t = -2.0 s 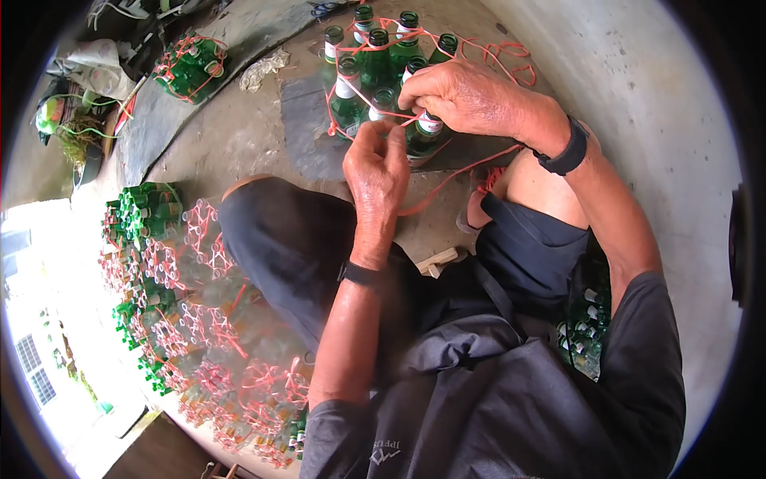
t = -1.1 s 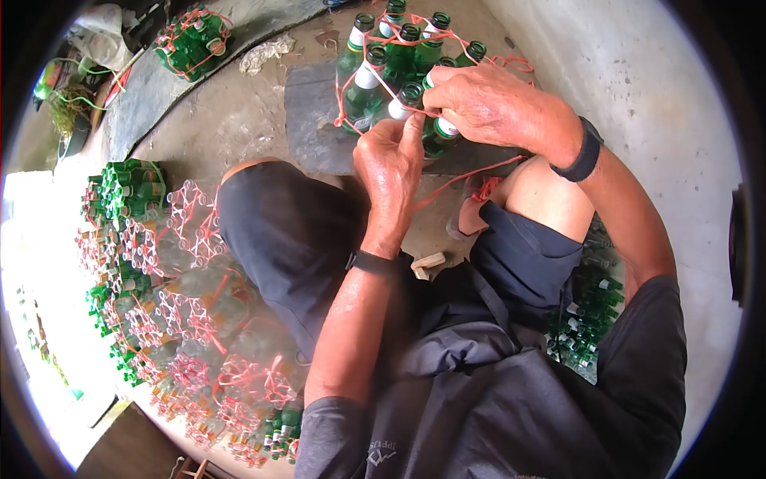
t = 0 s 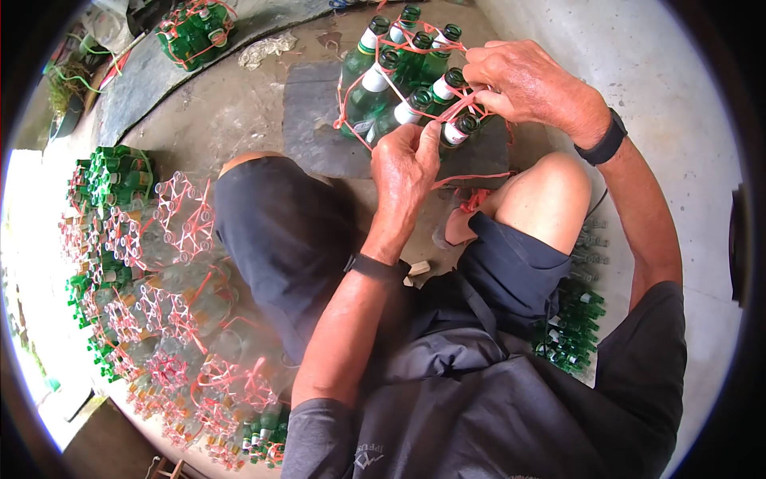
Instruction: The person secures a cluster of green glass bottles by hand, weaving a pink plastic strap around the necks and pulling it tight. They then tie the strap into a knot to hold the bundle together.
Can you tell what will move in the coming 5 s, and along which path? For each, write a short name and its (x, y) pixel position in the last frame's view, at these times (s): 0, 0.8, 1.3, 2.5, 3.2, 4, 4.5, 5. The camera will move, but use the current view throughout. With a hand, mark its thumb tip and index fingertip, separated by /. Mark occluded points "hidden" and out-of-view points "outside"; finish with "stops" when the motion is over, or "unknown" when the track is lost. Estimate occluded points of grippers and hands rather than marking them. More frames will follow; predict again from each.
bundle of green glass bottles: (407, 86) (407, 86) (407, 86) (417, 90) (427, 93) (433, 95) (425, 93) (421, 98)
pink plastic strap: (445, 114) (448, 102) (443, 102) (432, 114) (432, 110) (437, 101) (424, 108) (427, 107)
left hand: (436, 124)/(429, 141) (434, 123)/(434, 132) (435, 122)/(439, 128) (418, 132)/(418, 142) (414, 128)/(403, 129) (427, 77)/(421, 74) (406, 84)/(397, 79) (399, 89)/(391, 91)
right hand: (484, 91)/(488, 84) (461, 62)/(466, 59) (448, 60)/(449, 65) (456, 132)/(464, 117) (461, 130)/(468, 116) (459, 133)/(459, 119) (464, 134)/(468, 129) (464, 134)/(467, 112)

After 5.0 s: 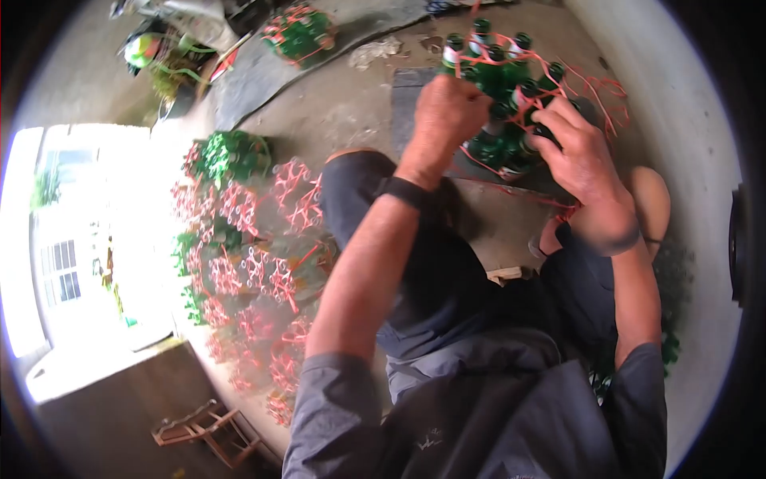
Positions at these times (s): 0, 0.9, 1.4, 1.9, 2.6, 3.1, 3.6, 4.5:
bundle of green glass bottles: (503, 105) (488, 107) (491, 110) (490, 109) (482, 104) stops
pink plastic strap: (509, 114) (512, 119) (513, 126) (503, 133) (494, 129) (490, 123) (489, 123) (512, 116)
left hand: (482, 98)/(476, 99) (513, 131)/(510, 128) (505, 148)/(505, 135) (498, 148)/(494, 144) (491, 134)/(490, 144) (490, 130)/(487, 141) (491, 130)/(491, 142) (500, 128)/(501, 145)
right hand: (538, 140)/(538, 119) (561, 119)/(555, 107) (559, 120)/(552, 107) (561, 116)/(550, 101) (519, 126)/(503, 124) (521, 134)/(508, 133) (511, 128)/(513, 126) (543, 100)/(546, 91)

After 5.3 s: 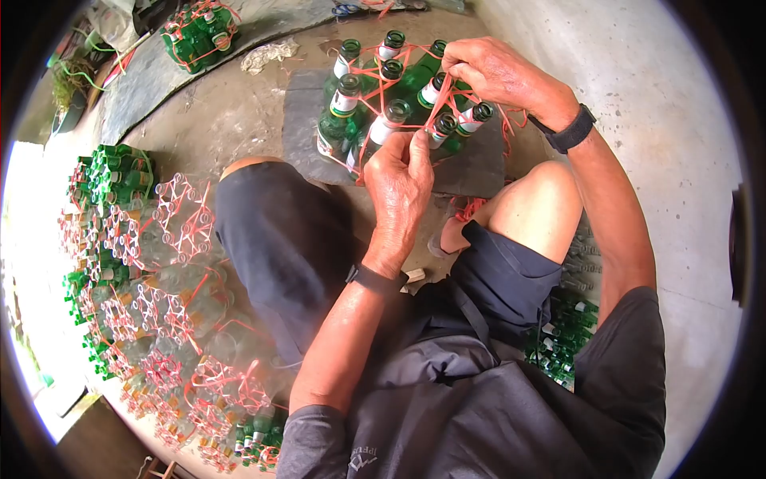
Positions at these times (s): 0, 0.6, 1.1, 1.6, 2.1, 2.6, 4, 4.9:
pink plastic strap: (436, 113) (429, 112) (425, 120) (421, 126) (417, 126) (423, 130) (423, 142) (442, 135)
left hand: (422, 134)/(422, 144) (419, 132)/(422, 140) (411, 146)/(415, 153) (408, 145)/(410, 153) (402, 142)/(403, 153) (413, 145)/(413, 155) (426, 163)/(429, 174) (427, 148)/(443, 134)
right hand: (455, 68)/(456, 68) (442, 66)/(439, 64) (453, 67)/(444, 68) (443, 122)/(446, 115) (429, 140)/(441, 110) (437, 139)/(443, 116) (424, 150)/(423, 163) (440, 150)/(432, 152)

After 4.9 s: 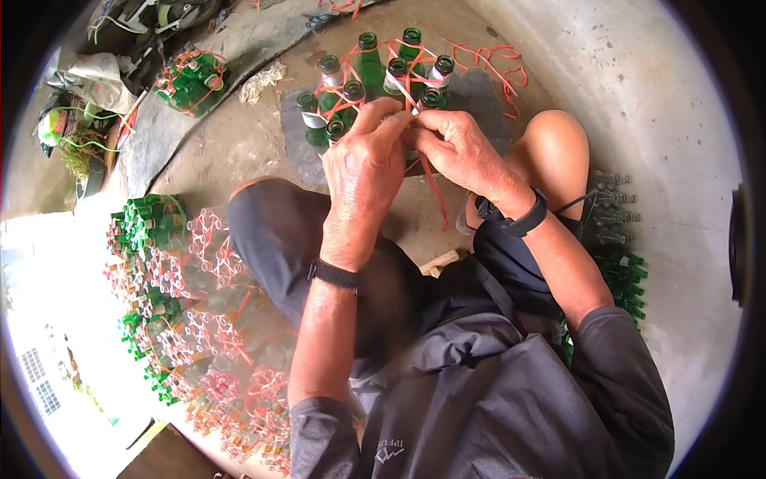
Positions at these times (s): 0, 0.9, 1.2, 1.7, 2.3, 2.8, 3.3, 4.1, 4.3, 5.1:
pink plastic strap: (409, 117) (423, 115) (422, 101) (406, 99) (406, 100) (404, 95) (404, 96) (408, 102) stops
left hand: (397, 133)/(407, 116) (410, 113)/(406, 109) (415, 109)/(404, 106) (408, 109)/(399, 107) (413, 109)/(400, 108) (413, 108)/(403, 102) (405, 107)/(406, 105) (412, 107)/(404, 107) (409, 107)/(401, 107) (404, 112)/(405, 113)
right hand: (412, 132)/(409, 136) (439, 124)/(450, 132) (445, 103)/(453, 107) (418, 81)/(413, 82) (414, 79)/(414, 84) (410, 84)/(401, 77) (409, 88)/(399, 86) (411, 87)/(404, 86) stops

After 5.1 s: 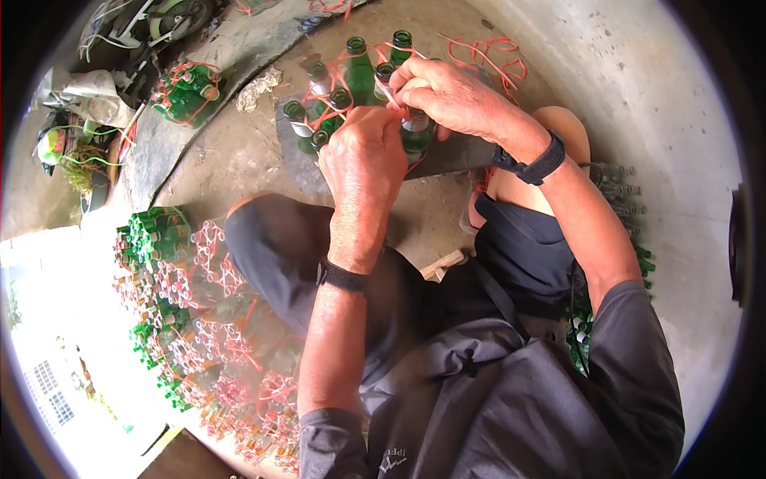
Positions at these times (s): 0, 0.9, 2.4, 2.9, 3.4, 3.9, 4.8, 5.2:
right hand: (404, 92)/(396, 90) (423, 73)/(416, 71) (406, 103)/(399, 112) (408, 109)/(400, 117) (410, 108)/(401, 116) (409, 109)/(403, 118) (404, 101)/(417, 119) (404, 93)/(435, 103)

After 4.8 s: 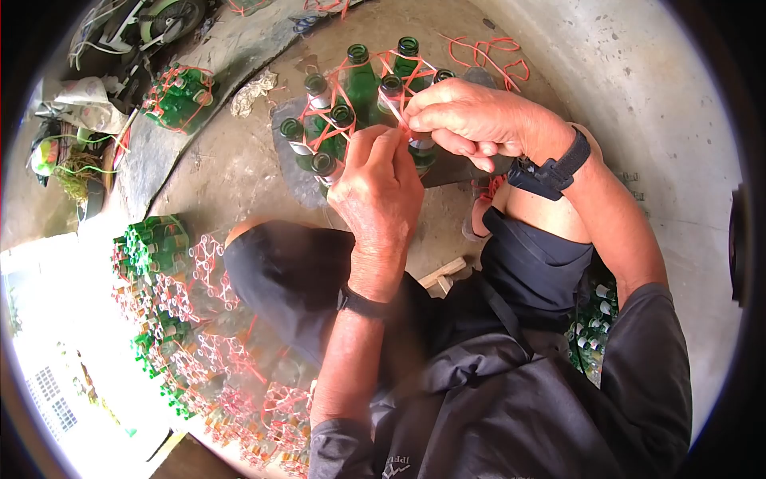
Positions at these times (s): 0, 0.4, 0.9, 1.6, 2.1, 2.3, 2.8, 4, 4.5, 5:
left hand: (403, 136)/(402, 135) (403, 138)/(398, 134) (404, 143)/(402, 135) (402, 139)/(401, 132) (399, 139)/(397, 132) (396, 140)/(396, 133) (398, 138)/(391, 124) (395, 140)/(378, 121) (395, 140)/(376, 119) (393, 141)/(370, 120)
right hand: (413, 121)/(427, 140) (413, 112)/(448, 124) (416, 110)/(431, 122) (431, 116)/(424, 126) (421, 134)/(419, 129) (418, 138)/(416, 133) (419, 134)/(410, 122) (412, 136)/(414, 136) stops

